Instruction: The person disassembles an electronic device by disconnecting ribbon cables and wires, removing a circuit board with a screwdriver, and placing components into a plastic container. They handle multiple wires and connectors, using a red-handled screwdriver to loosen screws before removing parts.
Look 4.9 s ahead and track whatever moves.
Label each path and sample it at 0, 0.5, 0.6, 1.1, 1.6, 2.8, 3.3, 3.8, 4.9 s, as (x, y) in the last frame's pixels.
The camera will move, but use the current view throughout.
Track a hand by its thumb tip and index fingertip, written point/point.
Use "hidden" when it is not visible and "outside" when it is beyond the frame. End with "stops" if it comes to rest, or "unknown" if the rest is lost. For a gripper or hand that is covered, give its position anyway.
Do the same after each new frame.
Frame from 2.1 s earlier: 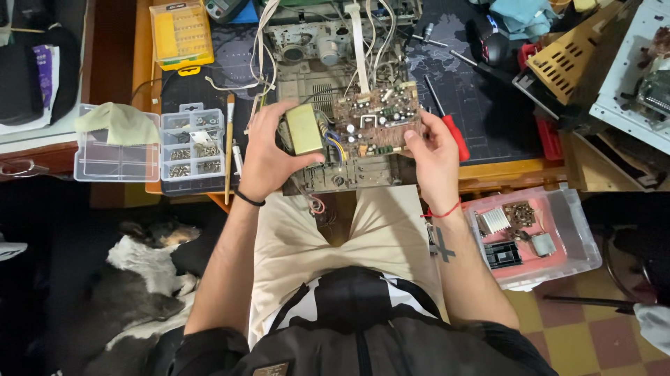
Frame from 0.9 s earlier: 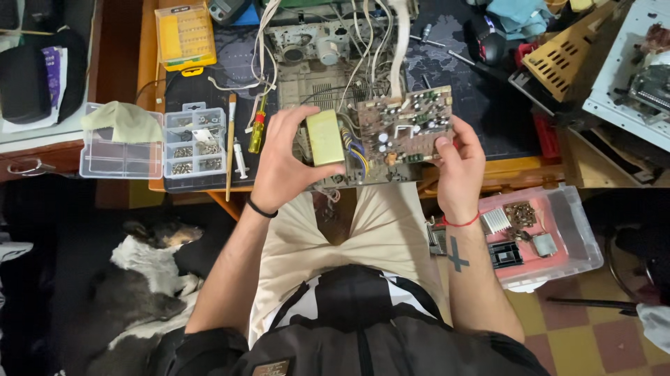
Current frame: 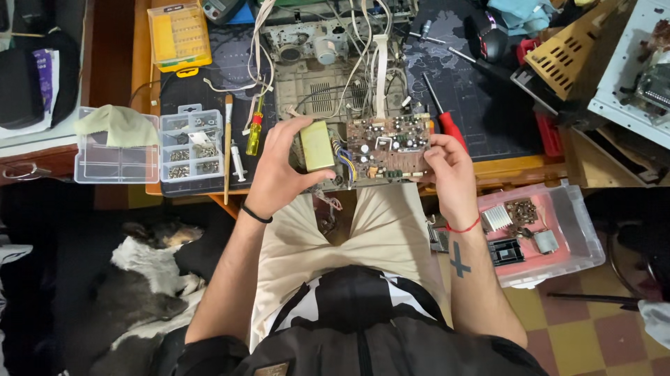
brown circuit board: (389, 146) (389, 142) (389, 137) (385, 134) (383, 138) (385, 120) (382, 120) (393, 115) (395, 117)
left hand: (336, 173)/(312, 116) (337, 175)/(316, 116) (339, 175)/(317, 116) (345, 174)/(325, 123) (327, 159)/(327, 141) (372, 130)/(372, 124) (379, 136)/(372, 134) (364, 146)/(345, 120) (367, 146)/(352, 127)
right hand: (429, 153)/(428, 141) (434, 149)/(431, 134) (434, 144)/(432, 129) (428, 140)/(426, 125) (419, 142)/(422, 129) (389, 157)/(409, 113) (393, 155)/(407, 120) (421, 138)/(434, 113) (425, 143)/(435, 118)

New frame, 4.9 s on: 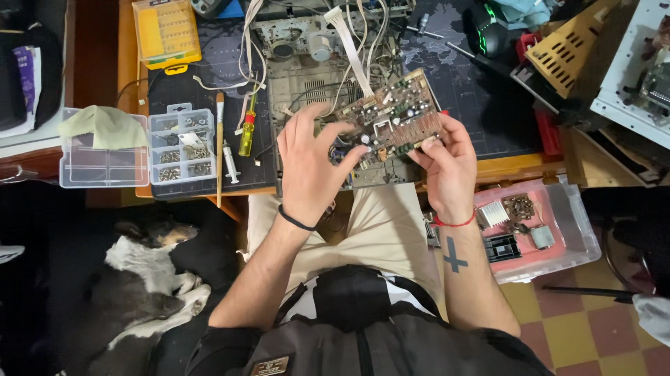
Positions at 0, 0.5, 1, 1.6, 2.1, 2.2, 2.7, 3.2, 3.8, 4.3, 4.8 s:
left hand: (364, 148)/(349, 129) (366, 138)/(371, 120) (353, 130)/(368, 112) (363, 125)/(369, 123) (358, 141)/(374, 153) (351, 138)/(369, 150) (341, 164)/(357, 159) (340, 167)/(356, 159) (319, 148)/(336, 122) (334, 178)/(306, 104) (328, 179)/(294, 102)

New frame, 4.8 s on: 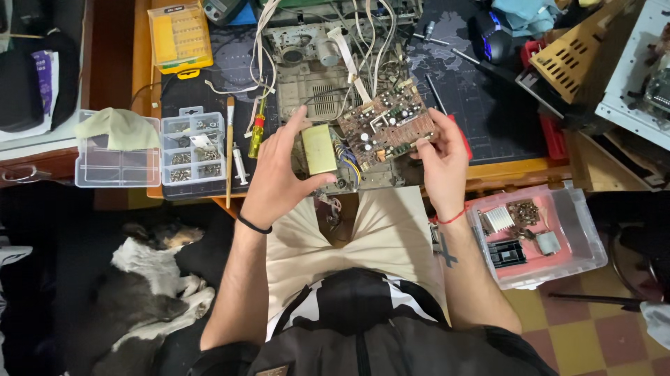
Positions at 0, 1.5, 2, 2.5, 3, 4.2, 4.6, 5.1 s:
black power cord bundled with brown wire: hidden hidden (326, 205) (329, 209) (329, 203) (326, 191) (320, 189) (335, 189)
left hand: (335, 181)/(304, 105) (317, 171)/(296, 128) (292, 187)/(297, 194) (313, 205)/(315, 214) (319, 201)/(308, 192) (323, 179)/(319, 174) (292, 163)/(287, 154) (278, 156)/(267, 155)
right hand: (421, 143)/(430, 114) (402, 158)/(401, 147) (333, 213)/(334, 201) (339, 220)/(337, 208) (339, 215)/(332, 198) (335, 195)/(327, 185) (324, 207)/(325, 178) (341, 198)/(332, 191)

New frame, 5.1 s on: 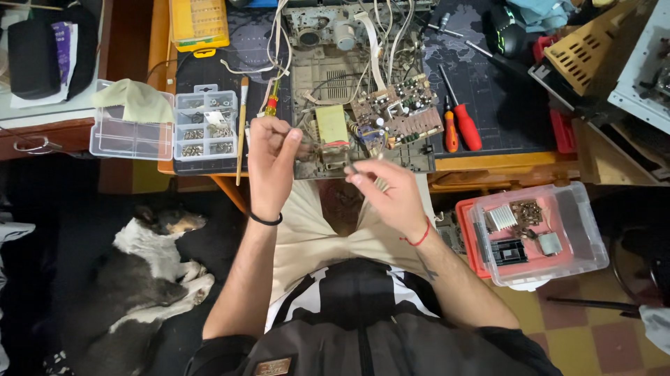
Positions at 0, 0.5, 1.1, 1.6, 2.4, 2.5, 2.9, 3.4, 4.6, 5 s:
yellow-green transformer: (332, 125) (332, 125) (332, 125) (332, 125) (332, 125) (332, 125) (332, 125) (332, 125) (331, 135) (330, 140)
black power cord bundled with brown wire: (348, 167) (345, 149) (351, 147) (363, 183) (392, 179) (383, 170) (379, 152) (437, 121) (424, 131) (436, 143)
left hand: (294, 132)/(283, 130) (371, 179)/(367, 183) (298, 104)/(322, 112) (318, 123)/(336, 113) (365, 138)/(377, 147) (347, 118)/(367, 129) (336, 91)/(360, 97) (357, 187)/(366, 165) (342, 167)/(349, 100) (337, 159)/(357, 122)
right hand: (353, 177)/(345, 169) (353, 152)/(355, 143) (368, 169)/(364, 166) (374, 158)/(366, 156) (419, 181)/(408, 126) (408, 204)/(400, 138) (387, 172)/(391, 132) (458, 117)/(457, 89) (412, 133)/(433, 99) (430, 139)/(446, 112)

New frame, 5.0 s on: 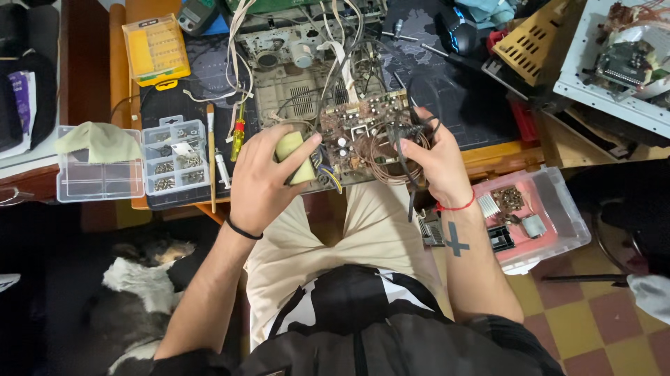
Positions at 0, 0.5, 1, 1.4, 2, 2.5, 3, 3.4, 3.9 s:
brown circuit board: (366, 129) (380, 138) (436, 154) (525, 210) (637, 274) (627, 269) (598, 224) (568, 216) (537, 211)
yellow-green transformer: (296, 158) (290, 171) (330, 182) (417, 206) (541, 261) (563, 239) (554, 215) (533, 210) (513, 215)
black power cord bundled with brown wire: (403, 146) (417, 156) (471, 177) (552, 237) (666, 314) (644, 297) (601, 246) (573, 230) (547, 217)
left hand: (307, 175)/(319, 138) (314, 182)/(318, 162) (352, 193)/(359, 183) (430, 221)/(447, 215) (541, 278)/(575, 267) (558, 266)/(591, 234) (550, 234)/(570, 191) (530, 228)/(546, 187) (518, 227)/(520, 205)
right hand: (396, 144)/(409, 115) (415, 161)/(435, 116) (480, 184)/(504, 133) (575, 256)/(596, 193) outside (663, 295)/outside (620, 235)/(642, 232) (588, 222)/(605, 218) (559, 213)/(573, 212)

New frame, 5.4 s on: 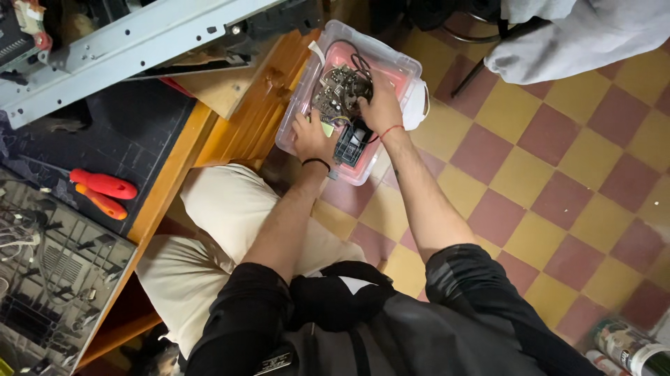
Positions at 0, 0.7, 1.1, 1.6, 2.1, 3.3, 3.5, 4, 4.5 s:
black power cord bundled with brown wire: (358, 79) (360, 86) (363, 93) stops
short thin dark wire: hidden hidden hidden hidden hidden (5, 305) (29, 342) outside hidden
left hand: (340, 131)/(317, 116) (347, 139)/(322, 109) (331, 191)/(327, 176) (145, 321)/(136, 306) outside outside outside outside outside
right hand: (359, 98)/(369, 68) (361, 114)/(366, 83) (342, 155)/(333, 153) (222, 261)/(218, 265) (93, 319)/(75, 322) (15, 311)/(37, 296) (60, 353)/(66, 343) outside outside

